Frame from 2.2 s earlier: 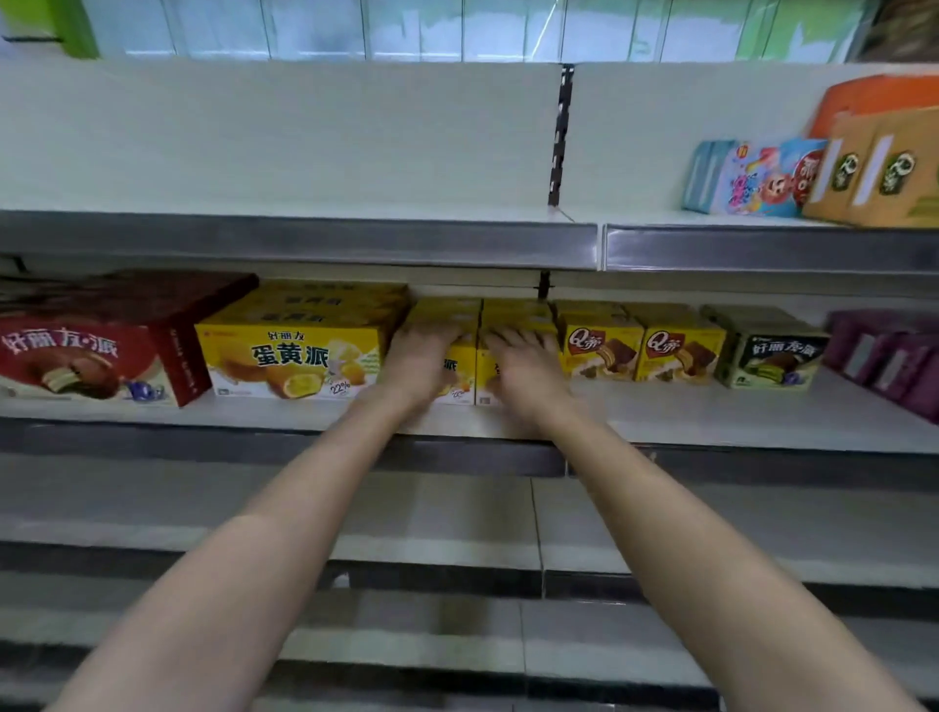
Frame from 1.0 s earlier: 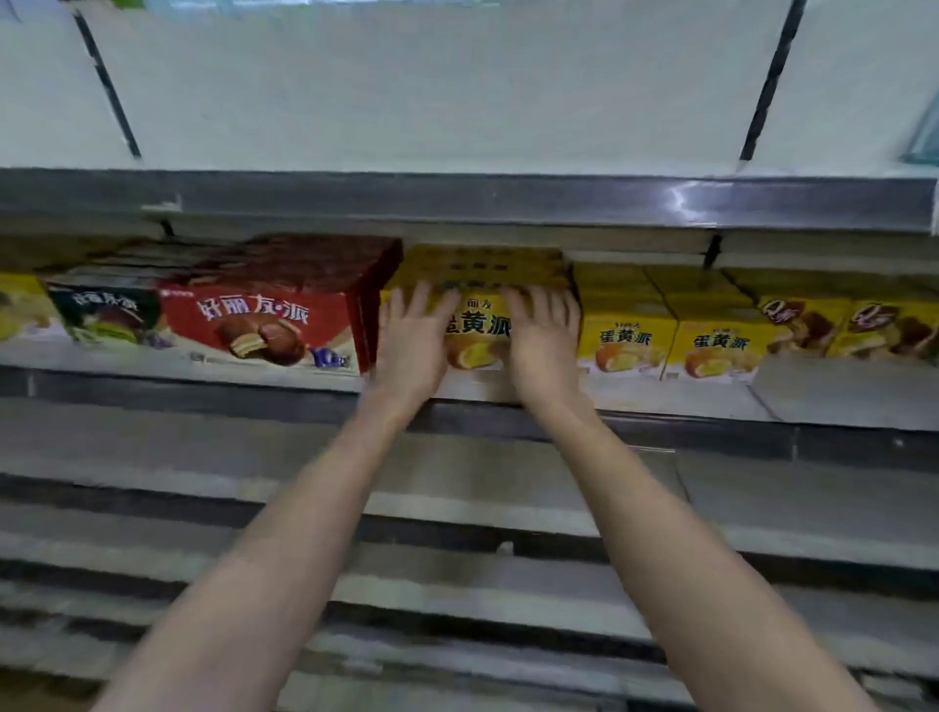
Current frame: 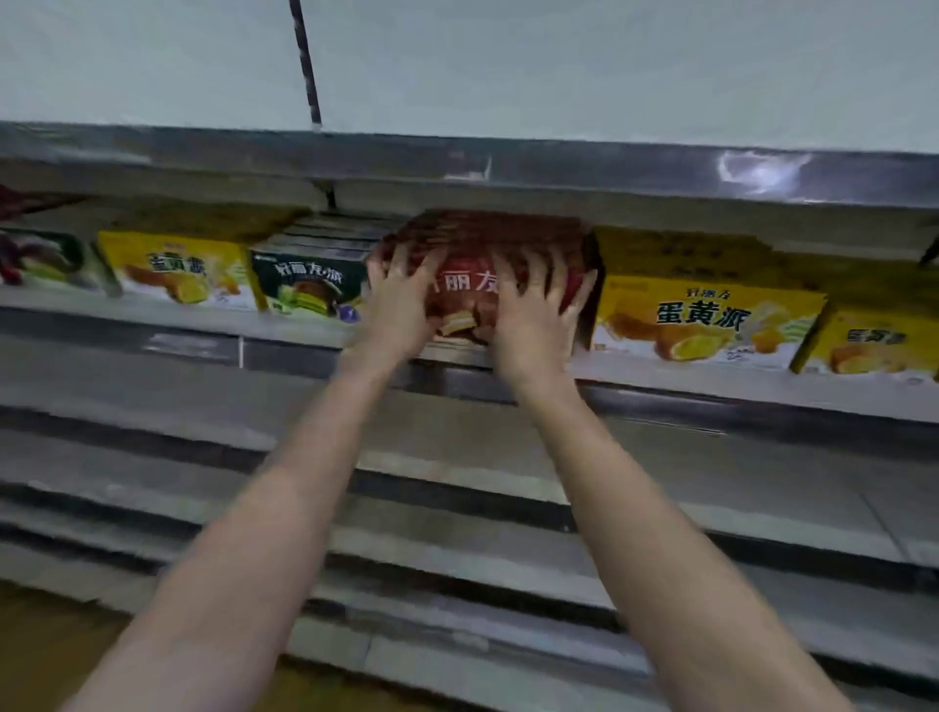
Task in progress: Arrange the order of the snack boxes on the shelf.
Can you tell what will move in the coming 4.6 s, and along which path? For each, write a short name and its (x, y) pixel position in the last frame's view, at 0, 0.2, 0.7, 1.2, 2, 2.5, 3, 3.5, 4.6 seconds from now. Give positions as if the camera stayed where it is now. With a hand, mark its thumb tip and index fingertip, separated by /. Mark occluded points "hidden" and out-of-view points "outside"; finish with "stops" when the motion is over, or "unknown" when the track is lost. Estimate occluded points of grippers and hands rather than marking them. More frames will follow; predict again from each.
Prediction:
left hand: (441, 321)/(439, 250) (439, 321)/(445, 250) (289, 295)/(293, 250) (252, 278)/(246, 230) (149, 267)/(152, 222) (57, 269)/(57, 230) outside outside outside
right hand: (491, 322)/(500, 257) (500, 330)/(513, 265) (307, 280)/(307, 232) (275, 284)/(286, 244) (143, 270)/(180, 224) (64, 251)/(63, 220) outside outside outside

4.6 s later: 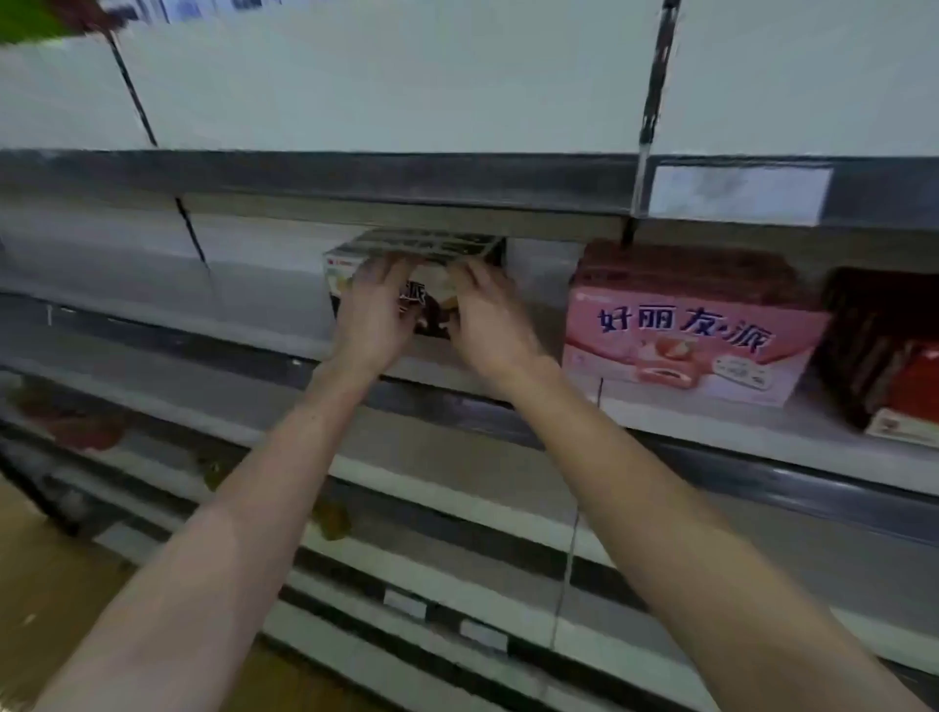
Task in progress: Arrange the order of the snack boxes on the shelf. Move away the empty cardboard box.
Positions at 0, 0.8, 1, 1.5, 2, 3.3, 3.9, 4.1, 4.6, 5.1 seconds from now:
left hand: (412, 311)/(412, 265) (377, 306)/(393, 258) (375, 303)/(391, 255) (353, 305)/(371, 259) (436, 324)/(451, 290) outside/(732, 686) outside outside unknown
right hand: (462, 313)/(451, 266) (428, 294)/(428, 262) (426, 295)/(424, 261) (423, 293)/(415, 248) (472, 335)/(469, 299) outside/(785, 688) outside outside unknown

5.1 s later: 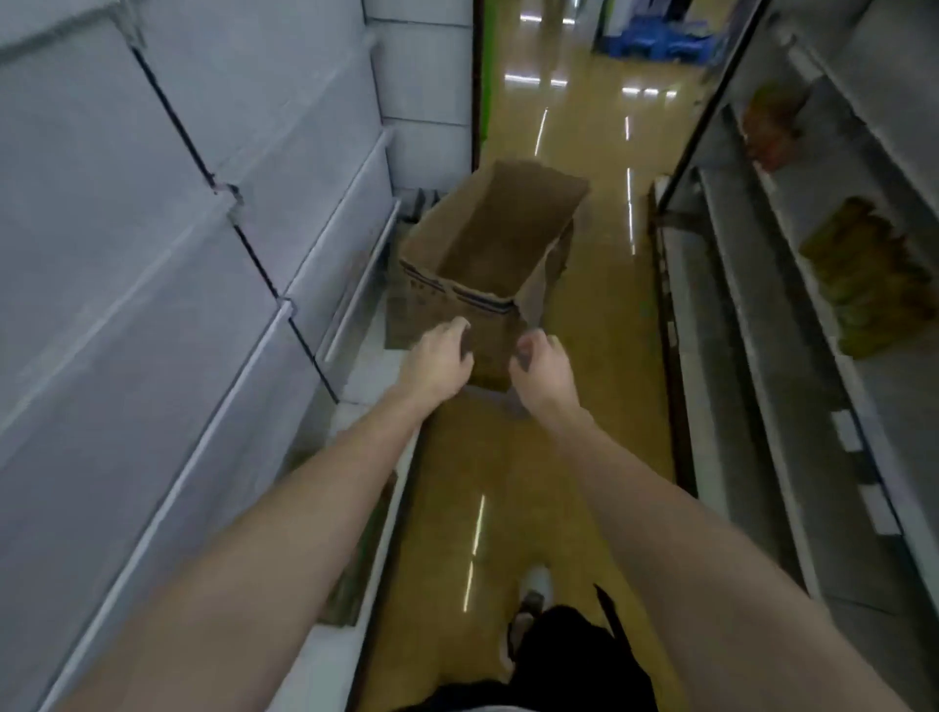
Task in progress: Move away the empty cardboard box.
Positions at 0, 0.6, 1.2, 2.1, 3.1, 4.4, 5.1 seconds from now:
empty brown cardboard box: (491, 257) (491, 257) (494, 247) (553, 212) (612, 119) (522, 19) (439, 5)
left hand: (469, 350)/(466, 328) (496, 216)/(488, 202) (472, 200)/(468, 188) (544, 162)/(539, 156) (602, 80)/(594, 83) outside/(502, 1) outside
right hand: (519, 354)/(520, 348) (534, 233)/(546, 224) (520, 222)/(540, 222) (581, 177)/(596, 178) (626, 84)/(635, 80) outside outside

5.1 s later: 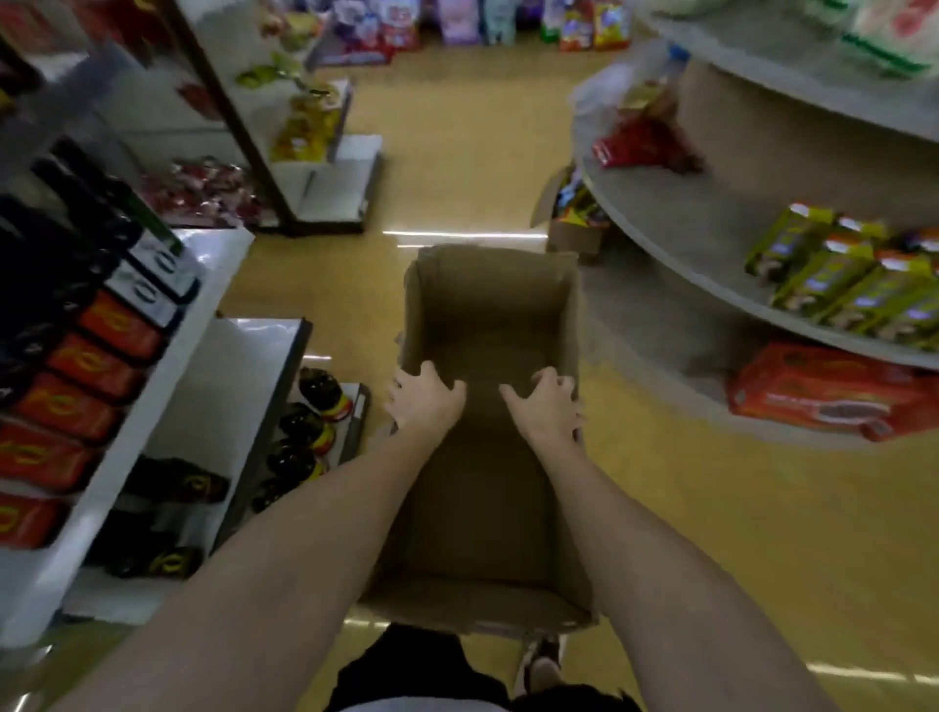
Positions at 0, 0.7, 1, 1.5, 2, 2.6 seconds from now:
empty brown cardboard box: (487, 433) (411, 278) (374, 223) (318, 182) (269, 211) (233, 245)
left hand: (459, 383)/(434, 381) (368, 252)/(356, 264) (337, 205)/(325, 220) (288, 177)/(282, 191) (247, 215)/(246, 224) (231, 254)/(227, 262)
right hand: (504, 385)/(536, 380) (400, 237)/(417, 228) (363, 187)/(377, 182) (307, 159)/(313, 157) (256, 196)/(261, 193) (247, 239)/(245, 240)

